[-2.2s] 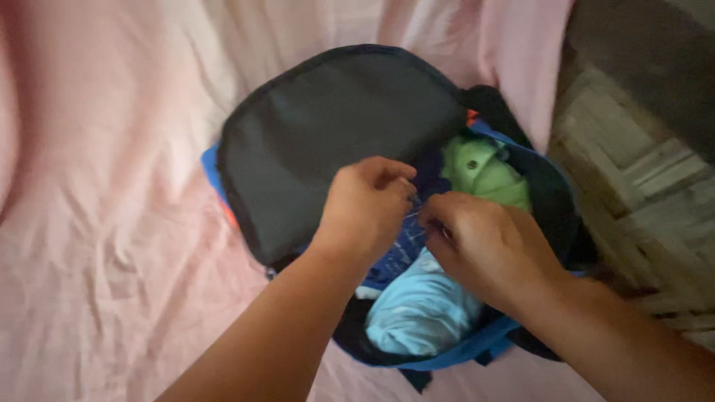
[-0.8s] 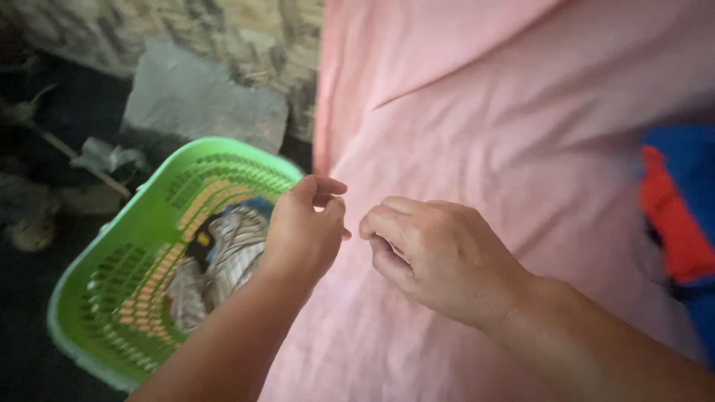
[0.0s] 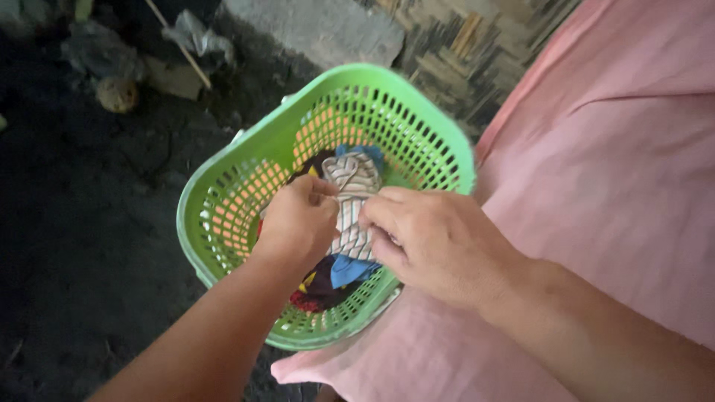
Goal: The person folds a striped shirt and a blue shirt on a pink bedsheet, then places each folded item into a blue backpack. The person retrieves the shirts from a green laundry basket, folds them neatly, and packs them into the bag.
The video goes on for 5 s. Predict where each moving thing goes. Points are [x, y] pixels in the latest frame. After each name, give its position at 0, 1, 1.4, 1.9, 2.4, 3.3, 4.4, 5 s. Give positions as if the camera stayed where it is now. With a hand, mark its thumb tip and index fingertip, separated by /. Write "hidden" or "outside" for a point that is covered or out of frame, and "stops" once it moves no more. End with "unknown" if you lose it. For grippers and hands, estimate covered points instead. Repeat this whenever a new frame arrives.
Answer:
pink striped shirt: [351, 207] [351, 207] [313, 189] [319, 192] [313, 199] [402, 220] outside outside
left hand: [330, 202]/[334, 194] [323, 228]/[306, 205] [329, 226]/[309, 218] [338, 235]/[335, 244] [315, 178]/[338, 175] [361, 143]/[397, 150] outside [678, 186]/[680, 156]
right hand: [372, 240]/[373, 230] [350, 235]/[347, 220] [350, 232]/[348, 214] [357, 240]/[341, 209] [368, 241]/[361, 191] [415, 187]/[391, 184] outside outside

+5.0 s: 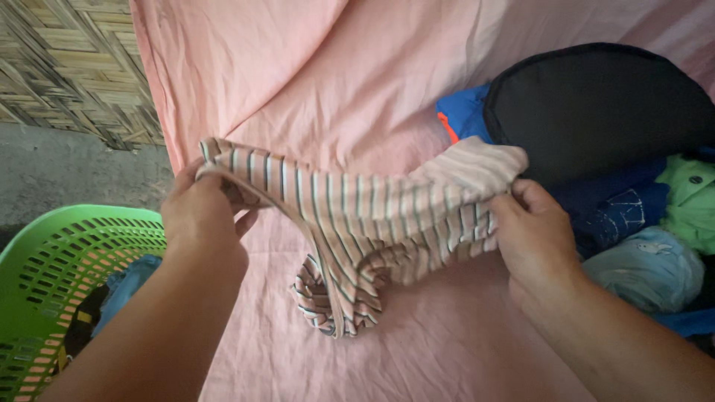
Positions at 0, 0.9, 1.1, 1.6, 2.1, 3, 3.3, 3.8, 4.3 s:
pink striped shirt: [357, 218] [357, 287] [357, 293] [357, 253] [371, 258] [350, 265] [354, 275] [354, 262] [354, 280]
left hand: [217, 174]/[218, 158] [376, 241]/[399, 209] [391, 257]/[392, 227] [325, 185]/[317, 212] [352, 218]/[361, 248] [331, 288]/[317, 273] [326, 212]/[314, 220] [244, 198]/[247, 213] [370, 232]/[373, 228]
right hand: [492, 197]/[483, 189] [415, 230]/[406, 230] [398, 242]/[388, 239] [402, 237]/[406, 234] [420, 202]/[410, 217] [382, 278]/[399, 301] [401, 268]/[440, 286] [458, 308]/[470, 277] [369, 240]/[367, 231]

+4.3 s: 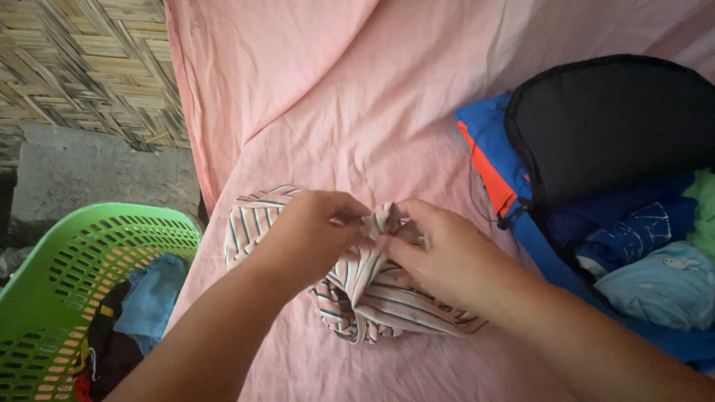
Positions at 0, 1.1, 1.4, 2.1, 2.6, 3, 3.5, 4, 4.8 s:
pink striped shirt: [360, 279] [371, 271] [394, 244] [367, 271] [385, 243] [383, 267] [368, 265] [378, 215] [380, 239]
left hand: [374, 231]/[378, 226] [377, 222]/[363, 210] [334, 249]/[331, 242] [345, 252]/[348, 228] [378, 286]/[379, 277] [368, 248]/[383, 254] [374, 230]/[383, 232] [344, 209]/[345, 188] [312, 289]/[323, 281]
right hand: [374, 240]/[372, 230] [401, 207]/[399, 211] [469, 161]/[459, 165] [377, 213]/[362, 206] [396, 182]/[378, 181] [391, 249]/[387, 253] [381, 240]/[367, 242] [419, 240]/[426, 220] [492, 299]/[490, 307]

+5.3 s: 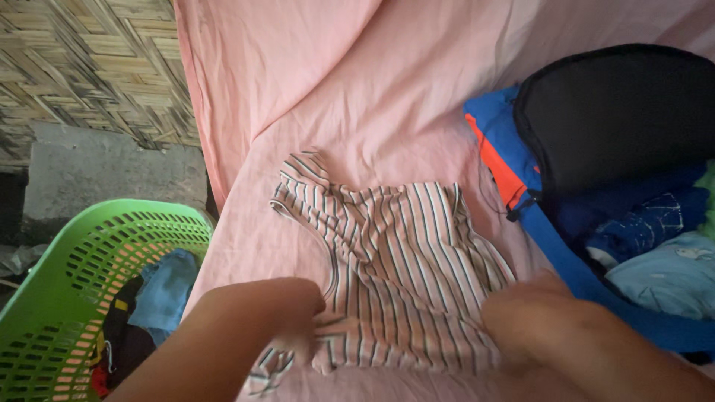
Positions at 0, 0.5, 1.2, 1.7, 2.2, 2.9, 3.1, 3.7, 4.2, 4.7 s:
pink striped shirt: [385, 279] [379, 265] [378, 262] [377, 259] [378, 257] [371, 236] [368, 226] [376, 226] [381, 229] [327, 256]
left hand: [301, 361]/[301, 335] [338, 303]/[325, 295] [313, 289]/[313, 271] [297, 244]/[316, 214] [307, 281]/[291, 277] [287, 282]/[279, 252] [275, 302]/[264, 270] [286, 250]/[276, 248] [297, 252]/[287, 248] [260, 269]/[249, 251]
right hand: [505, 353]/[506, 333] [450, 290]/[446, 265] [452, 261]/[449, 247] [479, 270]/[482, 257] [465, 288]/[468, 265] [359, 307]/[334, 260] [336, 300]/[308, 259] [319, 273]/[315, 249] [314, 247]/[329, 237] [336, 251]/[335, 226]

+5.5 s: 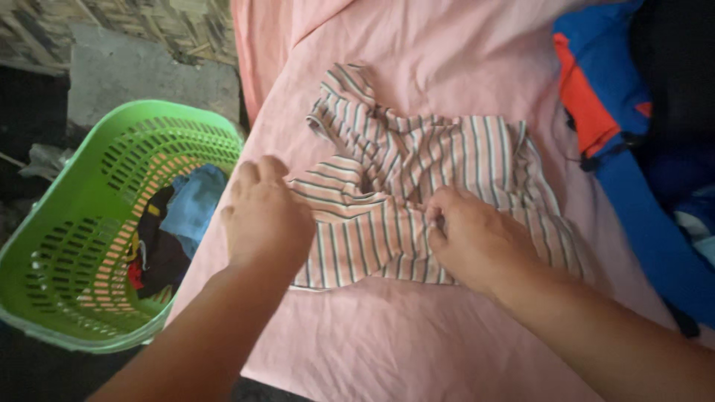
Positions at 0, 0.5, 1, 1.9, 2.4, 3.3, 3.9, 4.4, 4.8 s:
pink striped shirt: [413, 195] [409, 180] [416, 177] [409, 187] [405, 186] [412, 220] [380, 232] [382, 235] [378, 225]
left hand: [290, 197]/[282, 171] [421, 270]/[427, 214] [416, 254]/[423, 240] [432, 256]/[445, 225] [430, 294]/[445, 223] [392, 178]/[385, 155] [329, 107]/[308, 77] [340, 121]/[328, 117] [304, 77]/[307, 81]
right hand: [432, 229]/[435, 215] [530, 243]/[528, 210] [517, 265]/[500, 234] [563, 228]/[536, 216] [583, 244]/[571, 233] [498, 208]/[492, 190] [442, 146]/[443, 131] [442, 155]/[428, 135] [423, 171]/[430, 154]

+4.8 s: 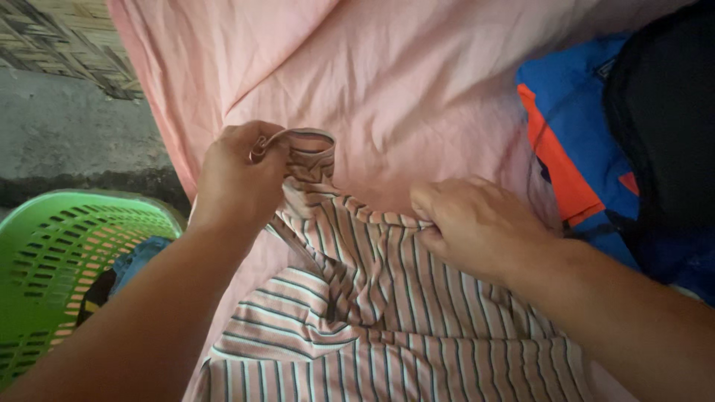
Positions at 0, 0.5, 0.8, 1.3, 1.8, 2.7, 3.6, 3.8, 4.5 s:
pink striped shirt: [385, 313] [378, 317] [384, 325] [401, 333] [400, 340] [394, 328] [378, 388] outside [324, 335]
left hand: [280, 142]/[284, 143] [295, 217]/[256, 204] [296, 272]/[262, 207] [259, 329]/[256, 307] [273, 346]/[258, 343] [365, 371]/[364, 315] [474, 316]/[456, 306] [445, 308]/[433, 299] [246, 297]/[211, 272]
right hand: [430, 237]/[436, 215] [484, 231]/[473, 228] [510, 264]/[491, 252] [546, 311]/[532, 306] [552, 315]/[543, 298] [514, 332]/[568, 297] [477, 303]/[477, 272] [428, 317]/[402, 298] [420, 312]/[455, 287]

